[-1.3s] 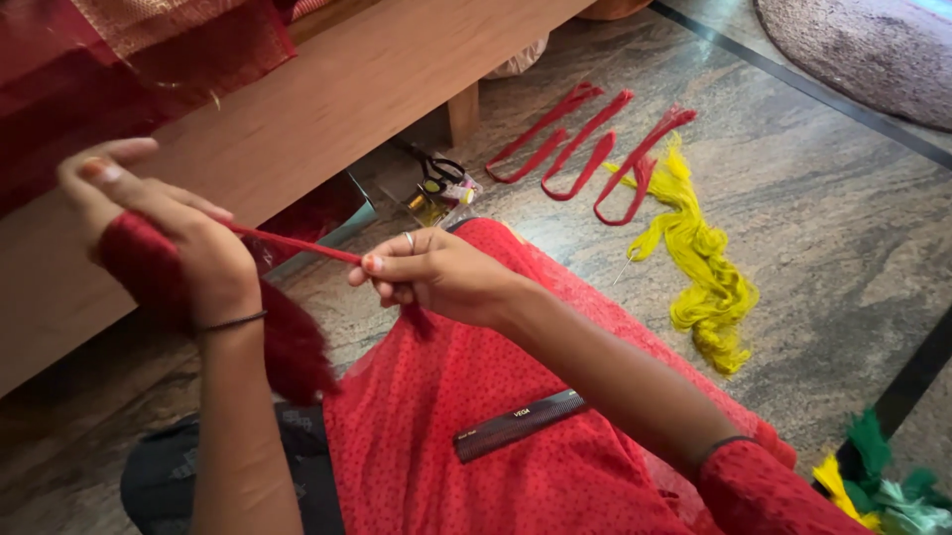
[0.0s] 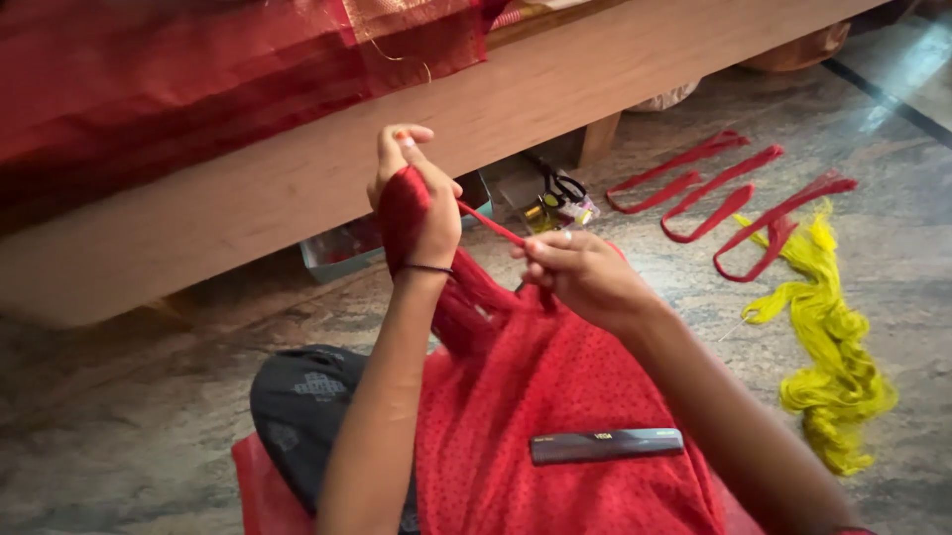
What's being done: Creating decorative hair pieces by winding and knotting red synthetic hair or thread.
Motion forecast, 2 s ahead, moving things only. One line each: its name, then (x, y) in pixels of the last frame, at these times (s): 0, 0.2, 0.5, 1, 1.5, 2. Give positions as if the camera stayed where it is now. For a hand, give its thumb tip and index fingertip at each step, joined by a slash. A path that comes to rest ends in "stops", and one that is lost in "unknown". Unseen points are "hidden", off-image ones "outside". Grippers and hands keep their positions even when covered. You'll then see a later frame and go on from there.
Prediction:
thick red thread bundle: (409, 230) (388, 237) (393, 235) (469, 256) (447, 247) (457, 230)
thin red thread strand: (498, 229) (497, 237) (522, 252) (526, 279) (500, 266) (513, 255)
left hand: (405, 137)/(427, 139) (373, 146)/(397, 147) (378, 151)/(397, 157) (484, 187)/(491, 186) (455, 183)/(474, 194) (468, 170)/(483, 176)
right hand: (536, 248)/(524, 254) (578, 270)/(570, 273) (622, 294)/(617, 294) (531, 253)/(513, 234) (509, 270)/(498, 280) (526, 268)/(530, 281)

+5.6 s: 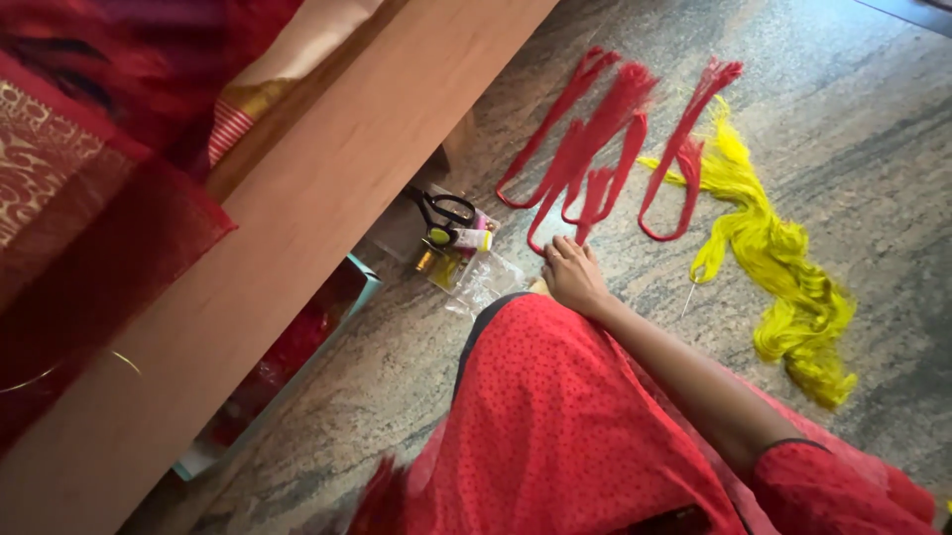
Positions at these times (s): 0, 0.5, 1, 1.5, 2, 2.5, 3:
thin red thread strand: (577, 160) (599, 168) stops
right hand: (544, 265)/(546, 248) (434, 323)/(421, 311) (308, 510)/(315, 481) (397, 484)/(390, 469) outside outside outside

